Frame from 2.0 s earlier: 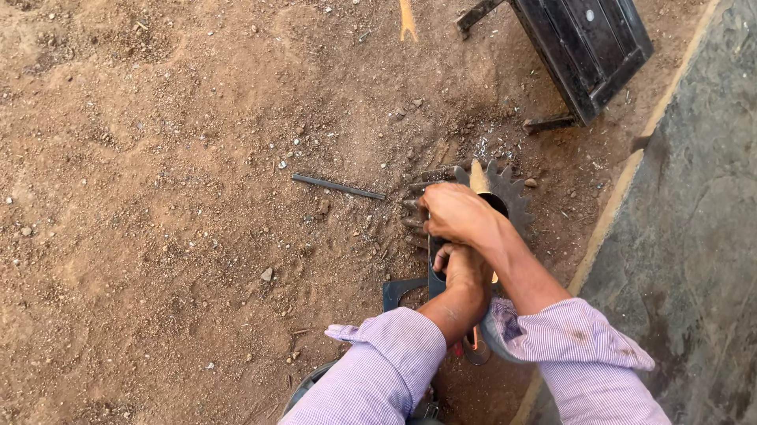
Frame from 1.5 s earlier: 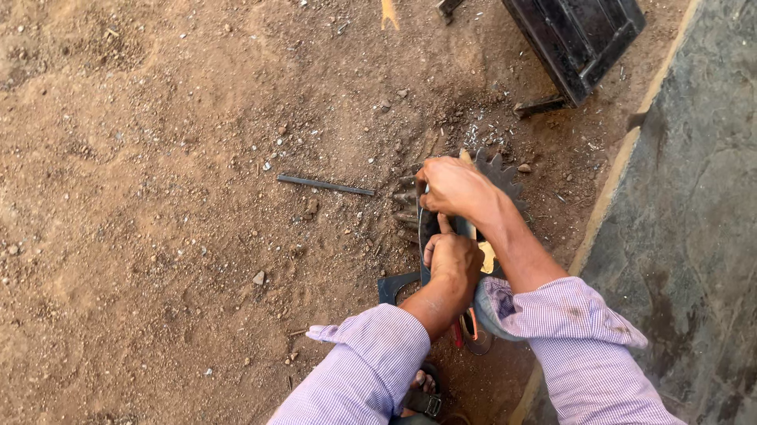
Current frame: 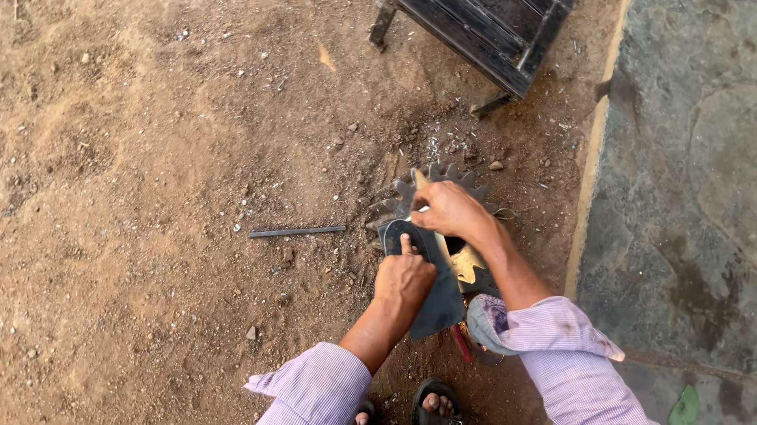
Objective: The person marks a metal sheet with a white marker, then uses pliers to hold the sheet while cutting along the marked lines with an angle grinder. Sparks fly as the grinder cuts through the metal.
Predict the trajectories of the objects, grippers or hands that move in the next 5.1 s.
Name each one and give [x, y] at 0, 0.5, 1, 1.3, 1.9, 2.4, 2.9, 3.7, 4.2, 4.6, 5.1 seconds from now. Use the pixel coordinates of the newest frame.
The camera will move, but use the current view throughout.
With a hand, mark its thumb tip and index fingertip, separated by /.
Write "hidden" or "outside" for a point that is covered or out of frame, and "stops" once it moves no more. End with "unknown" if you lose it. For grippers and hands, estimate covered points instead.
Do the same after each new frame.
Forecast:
oval metal template with a hole: [403, 248] [400, 250] [398, 254] [395, 253] [392, 253] [387, 249] [385, 245] [385, 247] stops
white marker stick: [418, 213] [428, 240] [436, 278] [432, 275] [420, 304] [394, 306] [390, 308] [396, 304] [472, 293] [474, 297] [476, 303]
left hand: [419, 272]/[413, 280] [407, 271]/[403, 267] [402, 265]/[399, 255] [398, 265]/[392, 262] [392, 267]/[388, 265] [391, 265]/[384, 262] [395, 258]/[385, 257] [397, 256]/[387, 258] [389, 256]/[384, 257] [386, 252]/[378, 248] [387, 260]/[386, 248]
right hand: [413, 218]/[416, 205] [424, 243]/[430, 233] [430, 279]/[435, 273] [425, 277]/[428, 266] [414, 302]/[418, 294] [389, 305]/[396, 300] [385, 300]/[392, 296] [390, 300]/[398, 301] [468, 304]/[467, 292] [448, 305]/[440, 304] [472, 305]/[475, 291]

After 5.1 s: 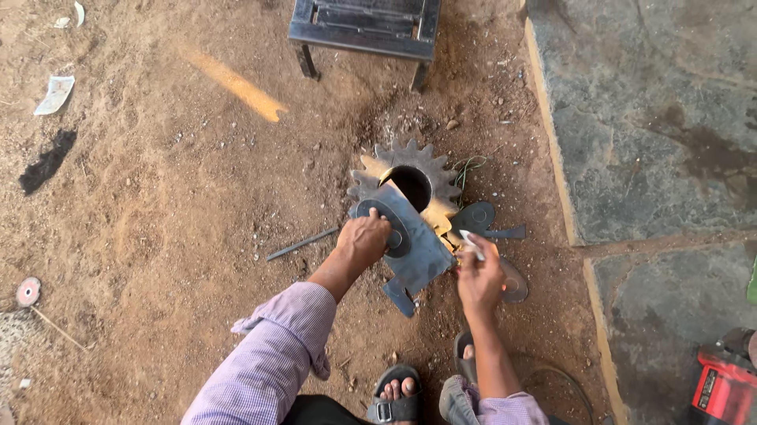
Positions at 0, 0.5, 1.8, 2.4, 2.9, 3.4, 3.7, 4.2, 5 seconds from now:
oval metal template with a hole: [383, 228] [381, 228] [382, 228] [381, 225] [377, 222] [372, 218] [371, 213] [369, 205] [375, 220]
white marker stick: [472, 244] [404, 240] hidden hidden hidden hidden hidden hidden [394, 217]
left hand: [383, 237]/[380, 228] [387, 249]/[381, 231] [387, 243]/[382, 231] [385, 245]/[377, 230] [383, 238]/[378, 226] [379, 244]/[367, 227] [381, 242]/[372, 222] stops
right hand: [468, 248]/[468, 235] [401, 244]/[403, 231] [409, 238]/[404, 236] [403, 242]/[397, 237] [384, 232]/[388, 226] [394, 238]/[394, 237] [394, 230]/[393, 226] [391, 213]/[381, 208] [388, 224]/[387, 215]

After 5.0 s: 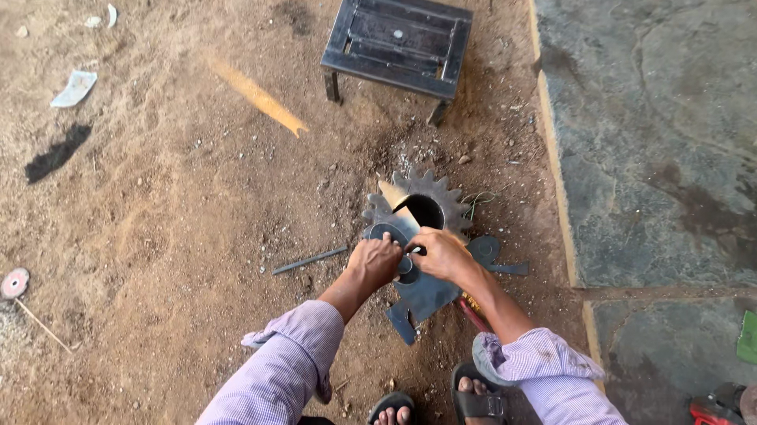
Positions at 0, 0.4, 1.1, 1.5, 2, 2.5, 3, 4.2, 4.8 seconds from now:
white marker stick: [414, 250] [410, 253] [404, 258] [406, 258] [464, 209] [520, 247] hidden [555, 234] [568, 237]
right hand: [408, 257]/[406, 248] [413, 258]/[415, 259] [391, 268]/[391, 264] [392, 262]/[391, 253] [453, 213]/[460, 207] [525, 254]/[517, 245] [412, 257]/[415, 255] [561, 244]/[551, 241] [565, 243]/[561, 233]

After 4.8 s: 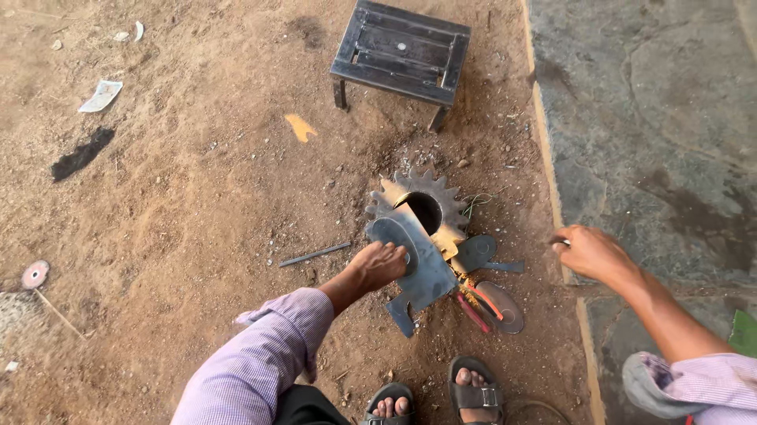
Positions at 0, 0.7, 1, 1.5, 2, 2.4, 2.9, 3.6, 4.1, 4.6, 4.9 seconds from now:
rectangular blue-grey metal sheet: [413, 256] [411, 251] [427, 255] [466, 263] [480, 271] [466, 273] [454, 273] [443, 266] [443, 248] [442, 258] [442, 258]
oval metal template with a hole: [390, 255] [329, 375] stops
left hand: [391, 265]/[393, 258] [330, 319]/[332, 326] [343, 322]/[343, 316] [403, 229]/[406, 247] [413, 274]/[410, 290] [405, 265]/[400, 282] [392, 266]/[389, 283] [383, 258]/[385, 275] [397, 234]/[388, 246] [397, 237]/[392, 245] [395, 234]/[397, 242]
right hand: [557, 246]/[554, 238] [434, 273]/[438, 274] [465, 253]/[476, 245] [517, 243]/[524, 248] [500, 215]/[511, 227] [501, 223]/[501, 219] [483, 214]/[487, 223] [472, 213]/[473, 221] [479, 209]/[480, 221] [480, 228]/[480, 239] [485, 228]/[486, 235]

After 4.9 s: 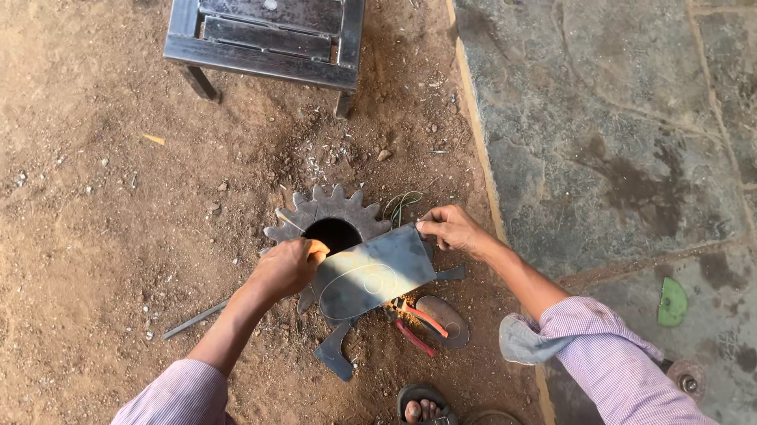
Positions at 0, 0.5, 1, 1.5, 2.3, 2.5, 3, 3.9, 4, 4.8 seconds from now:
rectangular blue-grey metal sheet: [373, 272] [373, 269] [373, 249] stops
white marker stick: hidden hidden hidden [487, 181] [481, 190] [493, 195] [490, 177] [481, 127] [558, 136] [388, 139]
left hand: [312, 251]/[317, 259] [316, 250]/[316, 255] [530, 310]/[562, 240] unknown
right hand: [416, 226]/[419, 231] [413, 218]/[414, 231] [450, 199]/[462, 191] [459, 201]/[482, 200] [458, 203]/[475, 205] [469, 212]/[486, 212] [484, 237]/[498, 229] [503, 137]/[480, 111] [515, 125]/[519, 119] [320, 237]/[387, 91]

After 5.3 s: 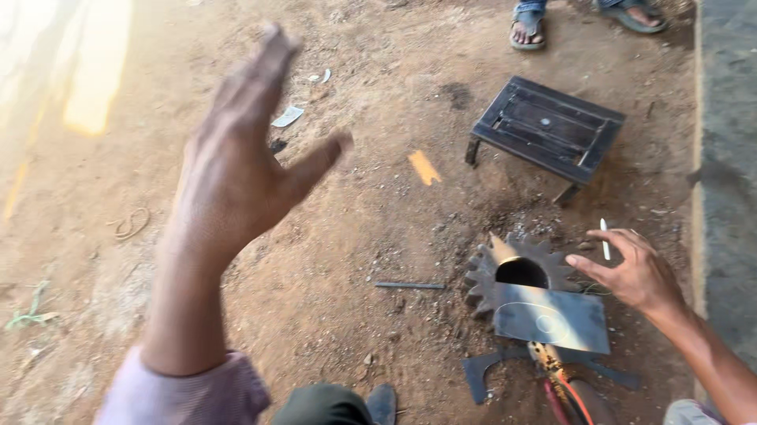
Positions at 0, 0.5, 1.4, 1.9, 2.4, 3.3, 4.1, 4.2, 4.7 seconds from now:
rectangular blue-grey metal sheet: [550, 318] [550, 318] [550, 318] [550, 318] [550, 318] [546, 327] [540, 329] [540, 329] [536, 336]
white marker stick: [604, 240] [600, 266] [537, 248] outside [626, 326] hidden hidden outside outside
left hand: [315, 155]/[268, 76] [322, 105]/[319, 99] [402, 180]/[350, 127] [428, 213]/[404, 162] [407, 261]/[394, 242] [411, 271]/[405, 247] [409, 275]/[405, 261] [423, 278]/[417, 273] [517, 301]/[512, 298]
right hand: [570, 264]/[593, 231] [569, 295]/[586, 264] [471, 260]/[480, 254] outside [605, 322]/[606, 324] [595, 307]/[592, 315] [725, 345]/[724, 352] outside outside

